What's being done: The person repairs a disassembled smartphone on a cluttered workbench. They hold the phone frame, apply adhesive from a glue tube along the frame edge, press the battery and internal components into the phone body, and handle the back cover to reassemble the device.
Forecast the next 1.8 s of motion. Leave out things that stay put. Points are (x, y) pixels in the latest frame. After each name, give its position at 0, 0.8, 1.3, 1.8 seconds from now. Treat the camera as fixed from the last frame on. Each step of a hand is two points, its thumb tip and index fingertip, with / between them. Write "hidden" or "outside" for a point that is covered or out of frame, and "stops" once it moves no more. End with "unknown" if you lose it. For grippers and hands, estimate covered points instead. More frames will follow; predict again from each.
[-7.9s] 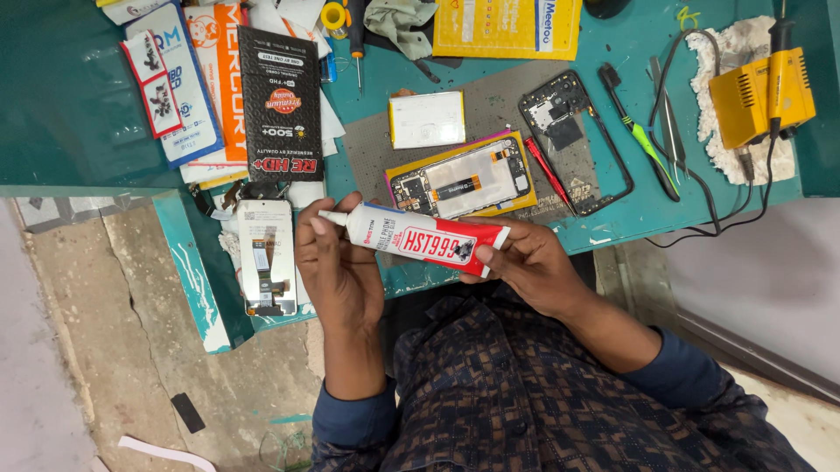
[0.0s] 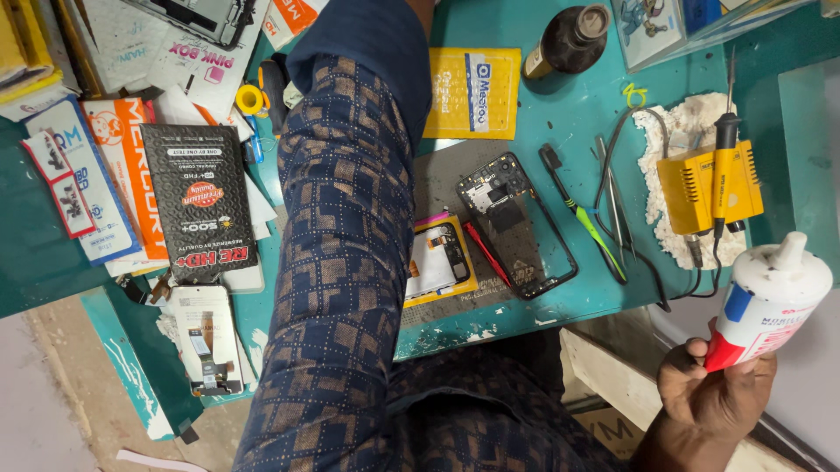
red and white glue tube: (764, 308) (716, 297) (506, 313) (453, 349)
small white glue cap: (791, 249) (728, 231) (435, 273) (364, 334)
right hand: (764, 349)/(736, 315) (722, 341)/(704, 317) (557, 342)/(540, 308) (512, 352)/(497, 320)

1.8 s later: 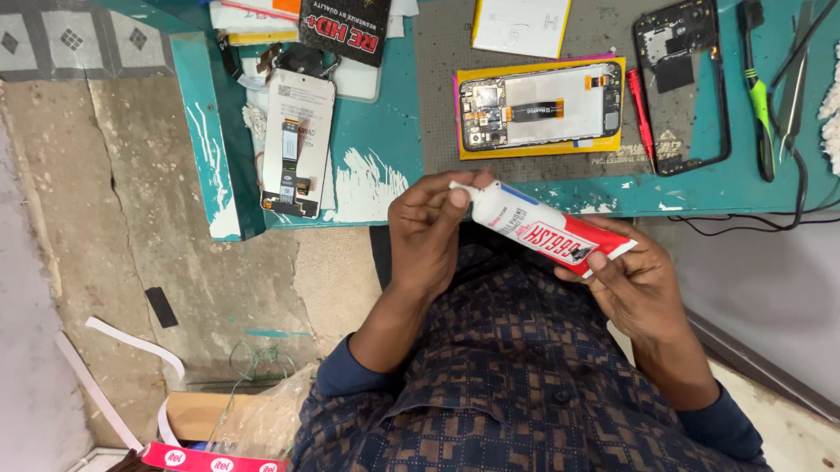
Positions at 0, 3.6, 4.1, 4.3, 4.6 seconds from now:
red and white glue tube: (545, 232) outside outside outside (753, 228)
right hand: (599, 252)/(584, 222) outside outside outside (804, 284)/(803, 261)

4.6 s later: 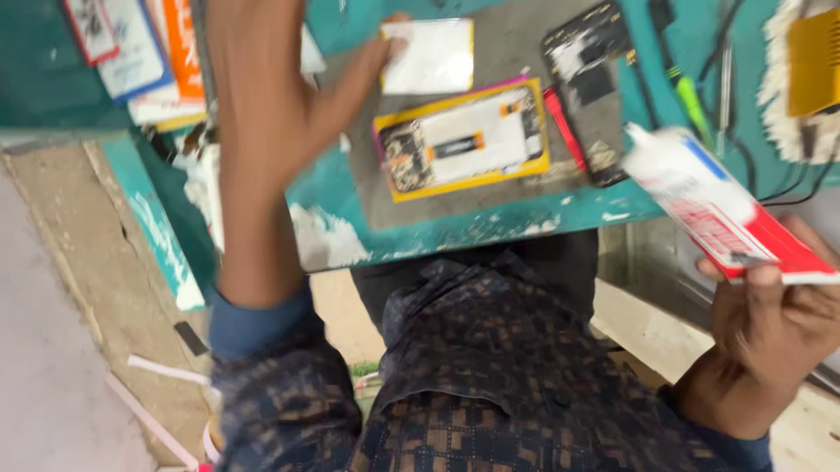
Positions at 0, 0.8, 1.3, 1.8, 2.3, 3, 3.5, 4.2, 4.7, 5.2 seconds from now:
red and white glue tube: (715, 214) (574, 190) (551, 195) (542, 199) (550, 200) (561, 200) (583, 199) (635, 188) (591, 165) (526, 162)
left hand: (384, 36)/outside (365, 195)/(344, 184) (368, 195)/(348, 186) (368, 195)/(348, 187) stops
right hand: (767, 270)/(771, 242) (623, 221)/(634, 182) (598, 225)/(606, 197) (589, 227)/(596, 198) (594, 229)/(602, 201) (608, 229)/(616, 204) (630, 228)/(640, 202) (694, 241)/(705, 211) (650, 207)/(662, 178) (574, 189)/(583, 164)

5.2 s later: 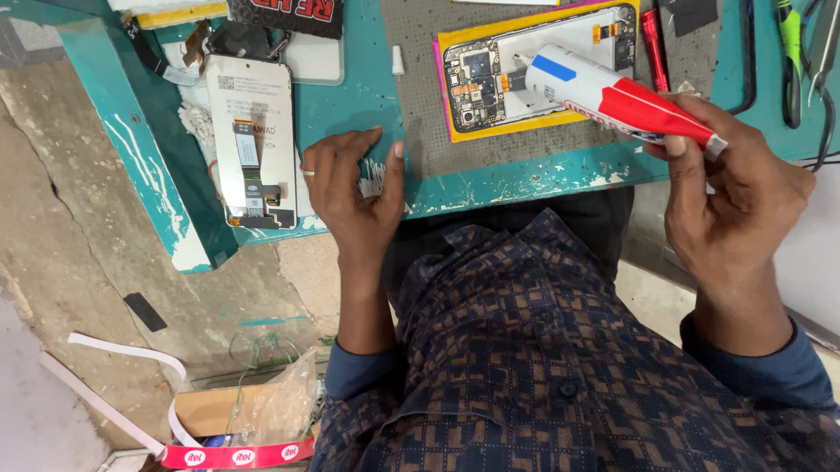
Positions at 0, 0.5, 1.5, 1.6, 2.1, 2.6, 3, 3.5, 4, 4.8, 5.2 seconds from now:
red and white glue tube: (613, 98) (605, 95) (633, 91) (644, 87) (713, 90) (665, 84) (686, 88) (726, 140) (646, 121) (667, 117) (672, 111)
left hand: (398, 143)/(376, 132) (398, 144)/(376, 134) (396, 143)/(375, 132) (397, 144)/(376, 134) (395, 143)/(376, 135) (395, 141)/(374, 132) (395, 142)/(374, 133) (383, 138)/(366, 130) (375, 138)/(361, 130) stops
right hand: (673, 130)/(686, 100) (664, 122)/(676, 87) (695, 126)/(708, 97) (711, 133)/(729, 96) (778, 132)/(795, 100) (730, 119)/(739, 95) (751, 140)/(769, 113) (783, 181)/(780, 163) (694, 157)/(708, 139) (718, 162)/(736, 131) (720, 152)/(740, 126)

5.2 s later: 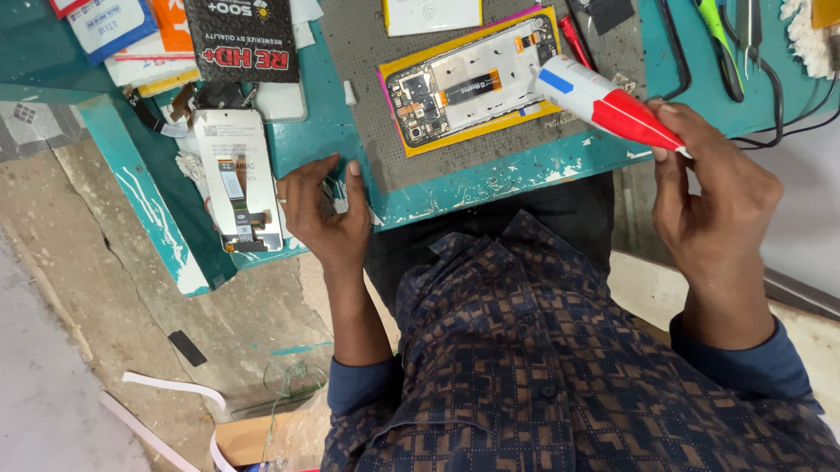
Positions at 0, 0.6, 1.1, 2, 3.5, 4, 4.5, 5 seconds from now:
red and white glue tube: (604, 102) (722, 107) (370, 214) (376, 230) (370, 230) (439, 206) (489, 206) (499, 215)
small white glue cap: (349, 93) (349, 93) (349, 93) hidden (332, 85) (560, 84) (589, 106) (535, 116)
left hand: (352, 163)/(337, 157) (370, 186)/(357, 184) (360, 198)/(335, 165) (387, 213)/(366, 179) (379, 210)/(361, 182) (466, 198)/(449, 165) (525, 214)/(503, 174) (536, 230)/(512, 179)
right hand: (659, 134)/(665, 107) (777, 139)/(786, 115) (447, 124)/(447, 97) (382, 99)/(372, 86) (359, 91)/(346, 74) (548, 107)/(551, 86) (574, 119)/(582, 97) (543, 131)/(551, 94)

